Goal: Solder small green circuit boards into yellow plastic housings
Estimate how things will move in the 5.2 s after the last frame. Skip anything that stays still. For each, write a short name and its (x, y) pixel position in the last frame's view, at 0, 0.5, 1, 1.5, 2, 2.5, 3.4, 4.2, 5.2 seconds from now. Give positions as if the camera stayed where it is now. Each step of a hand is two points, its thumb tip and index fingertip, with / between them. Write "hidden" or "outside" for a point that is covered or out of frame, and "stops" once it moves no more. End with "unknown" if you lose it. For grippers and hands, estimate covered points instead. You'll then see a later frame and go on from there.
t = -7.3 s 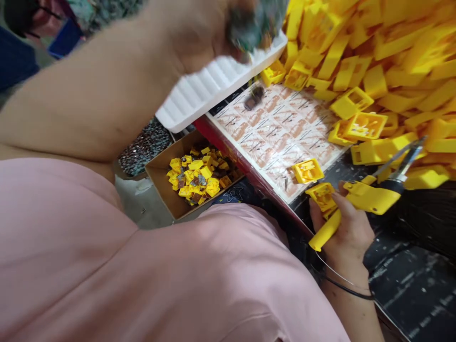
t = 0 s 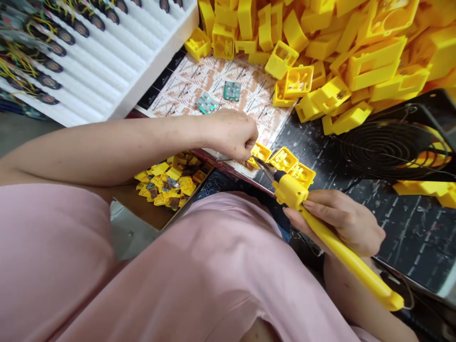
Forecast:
yellow soldering gun: (291, 192) (286, 189) (308, 189) (286, 190) (310, 187) (313, 187) (302, 183) (322, 186) (348, 197)
left hand: (241, 152)/(239, 154) (240, 152)/(239, 154) (241, 151)/(239, 153) (242, 152)/(237, 154) (241, 151)/(238, 153) (245, 140)/(247, 142) (249, 145)/(247, 147) (227, 82)/(230, 88) (271, 144)/(267, 147)
right hand: (288, 203)/(299, 210) (287, 204)/(296, 212) (299, 203)/(338, 188) (284, 202)/(297, 212) (298, 201)/(326, 190) (302, 198)/(323, 199) (294, 195)/(314, 205) (314, 198)/(343, 185) (340, 206)/(382, 201)

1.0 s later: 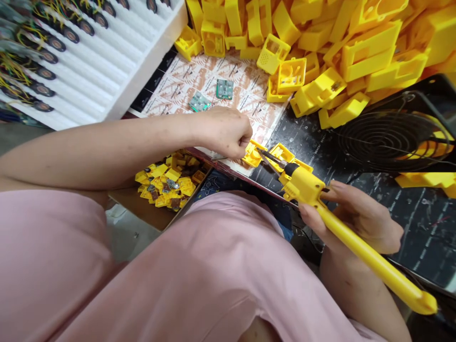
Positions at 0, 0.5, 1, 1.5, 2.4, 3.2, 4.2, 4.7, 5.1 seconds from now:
yellow soldering gun: (304, 186) (281, 188) (305, 184) (308, 184) (297, 180) (319, 182) (345, 193) (318, 190) (310, 189)
left hand: (236, 150)/(234, 152) (237, 151)/(233, 153) (236, 149)/(234, 152) (239, 139)/(242, 141) (244, 143)/(243, 145) (217, 80)/(223, 87) (266, 141)/(263, 145) (267, 144)/(263, 146) (271, 146)/(264, 147)
right hand: (295, 200)/(331, 184) (280, 200)/(292, 209) (294, 198)/(320, 186) (298, 195)/(318, 195) (289, 192)/(309, 202) (311, 194)/(339, 180) (338, 202)/(380, 195) (308, 201)/(325, 210) (303, 198)/(320, 212)

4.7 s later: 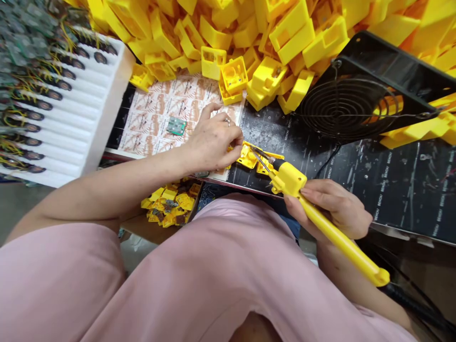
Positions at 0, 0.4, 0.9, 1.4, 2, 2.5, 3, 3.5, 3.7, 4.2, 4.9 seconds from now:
yellow soldering gun: (289, 179) (279, 179) (293, 177) (301, 178) (294, 189) (279, 188) (286, 190) (294, 191) (278, 189) (278, 189) (329, 161)
left hand: (237, 144)/(237, 147) (241, 145)/(237, 147) (240, 145)/(236, 147) (232, 140)/(241, 144) (239, 150)/(236, 157) (242, 149)/(232, 156) (241, 149)/(230, 155) (244, 152)/(231, 158) (244, 151)/(231, 157) (242, 150)/(230, 156) (205, 161)/(199, 154)
right hand: (284, 191)/(297, 197) (276, 190)/(291, 201) (287, 189)/(299, 191) (294, 190)/(322, 172) (291, 201)/(305, 193) (277, 205)/(290, 212) unknown

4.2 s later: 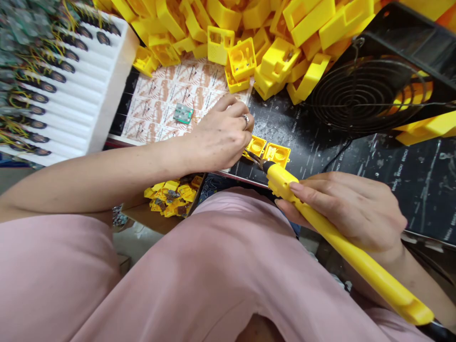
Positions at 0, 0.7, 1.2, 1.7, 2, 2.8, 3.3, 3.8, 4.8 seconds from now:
yellow soldering gun: (282, 181) (339, 154) (344, 142) (281, 142) (286, 142) (318, 190) (272, 190) (265, 190) (283, 183)
yellow plastic housing: (277, 155) (277, 155) (287, 160) (246, 169) (247, 162) (242, 155) stops
green circuit board with wires: hidden (205, 163) (229, 152) (229, 152) (229, 152) hidden hidden hidden hidden
green circuit board with wires: (183, 114) (183, 114) (183, 114) (191, 119) hidden hidden hidden hidden hidden
left hand: (246, 141)/(234, 147) (208, 151)/(202, 144) (198, 107)/(203, 102) (207, 124)/(214, 113) (208, 119)/(220, 123) (224, 147)/(225, 153) (227, 147)/(225, 153) (227, 149)/(226, 153) (229, 146)/(228, 149)
right hand: (283, 199)/(282, 192) (299, 179)/(304, 158) (280, 171)/(296, 150) (248, 182)/(250, 160) (248, 173)/(252, 155) (318, 206)/(348, 182) (269, 199)/(283, 209) (262, 204)/(276, 212) (279, 196)/(291, 186)

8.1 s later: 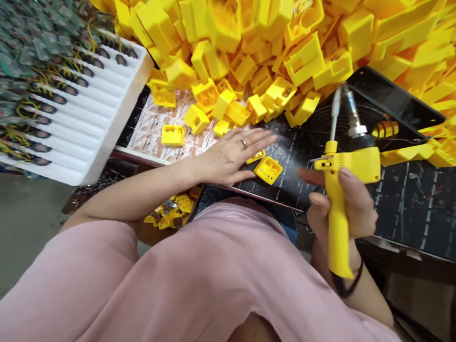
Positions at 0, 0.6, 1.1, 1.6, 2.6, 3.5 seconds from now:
yellow soldering gun: (351, 165) (312, 162) (289, 154) (269, 155) (281, 152) (299, 149)
yellow plastic housing: (268, 170) (271, 179) (264, 176) (265, 176) (267, 176) (274, 174)
yellow plastic housing: (255, 156) (234, 161) (244, 171) (246, 172) (254, 171) (258, 170)
yellow plastic housing: (173, 136) (173, 136) (177, 138) (216, 159) (240, 166) (240, 163)
left hand: (256, 174)/(275, 145) (237, 176)/(242, 150) (202, 152)/(190, 125) (224, 146)/(218, 141) (237, 171)/(246, 150) (40, 108)/(11, 89)
right hand: (300, 187)/(318, 169) (264, 188)/(277, 168) (253, 183)/(256, 163) (247, 180)/(245, 163) (252, 181)/(258, 163) (265, 169)/(275, 154)

